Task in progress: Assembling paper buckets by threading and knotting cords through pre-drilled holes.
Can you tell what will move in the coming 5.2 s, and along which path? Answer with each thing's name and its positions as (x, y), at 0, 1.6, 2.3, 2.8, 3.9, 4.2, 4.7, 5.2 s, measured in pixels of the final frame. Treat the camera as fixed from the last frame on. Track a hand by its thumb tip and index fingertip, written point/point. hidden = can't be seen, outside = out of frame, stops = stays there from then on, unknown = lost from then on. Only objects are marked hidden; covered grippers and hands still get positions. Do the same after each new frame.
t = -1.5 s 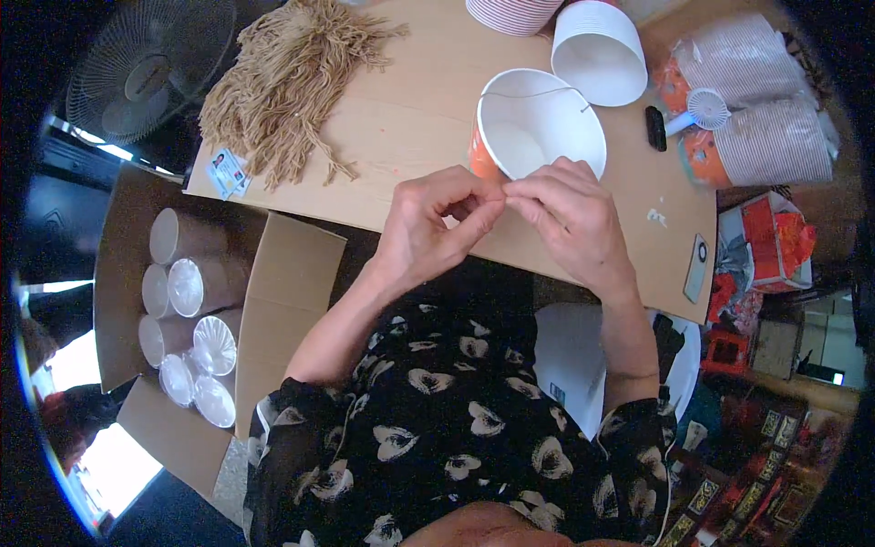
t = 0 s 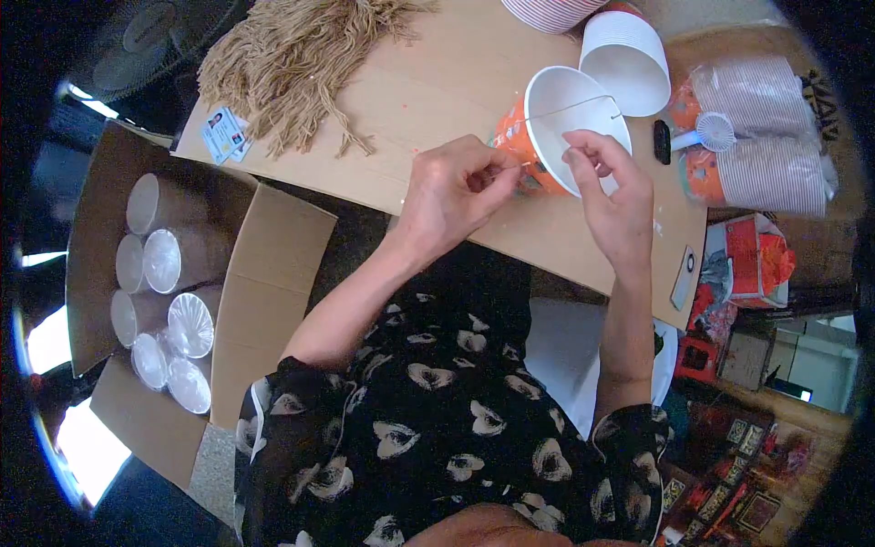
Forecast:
thin tan cord: (554, 111) (503, 109) (588, 149) (583, 142) (575, 128) (569, 134) (575, 130) (571, 140)
left hand: (512, 173)/(505, 168) (471, 111)/(483, 102) (577, 136)/(579, 134) (574, 139)/(573, 133) (561, 136)/(572, 118) (557, 137)/(564, 127) (560, 126)/(554, 126) (560, 133)/(557, 131)
right hand: (575, 155)/(573, 141) (559, 159)/(560, 155) (605, 153)/(609, 150) (596, 143)/(592, 145) (584, 126)/(576, 128) (573, 128)/(566, 127) (598, 134)/(606, 126) (572, 153)/(583, 152)

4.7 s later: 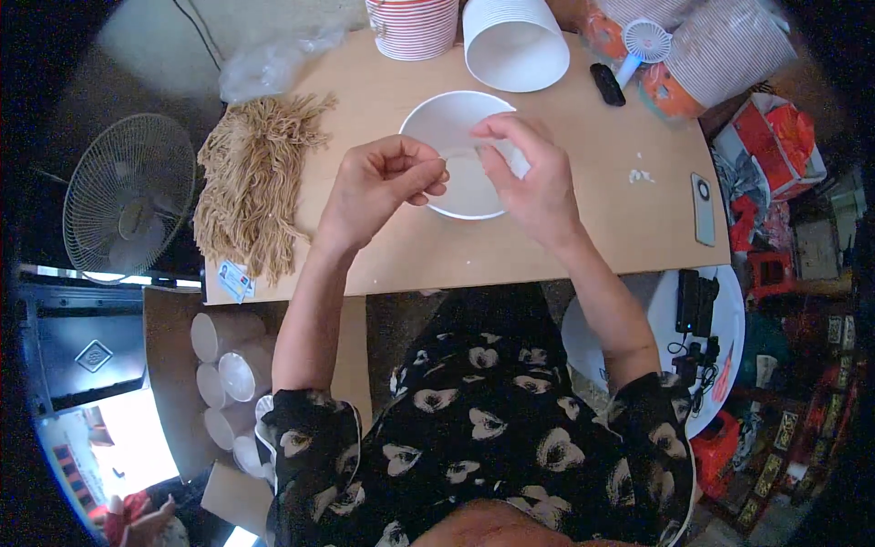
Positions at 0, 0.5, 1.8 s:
thin tan cord: (458, 159) (456, 171) (465, 178)
left hand: (438, 166)/(440, 166) (441, 173)/(444, 169) (452, 186)/(454, 181)
right hand: (475, 150)/(478, 137) (463, 183)/(469, 176) (471, 174)/(467, 172)

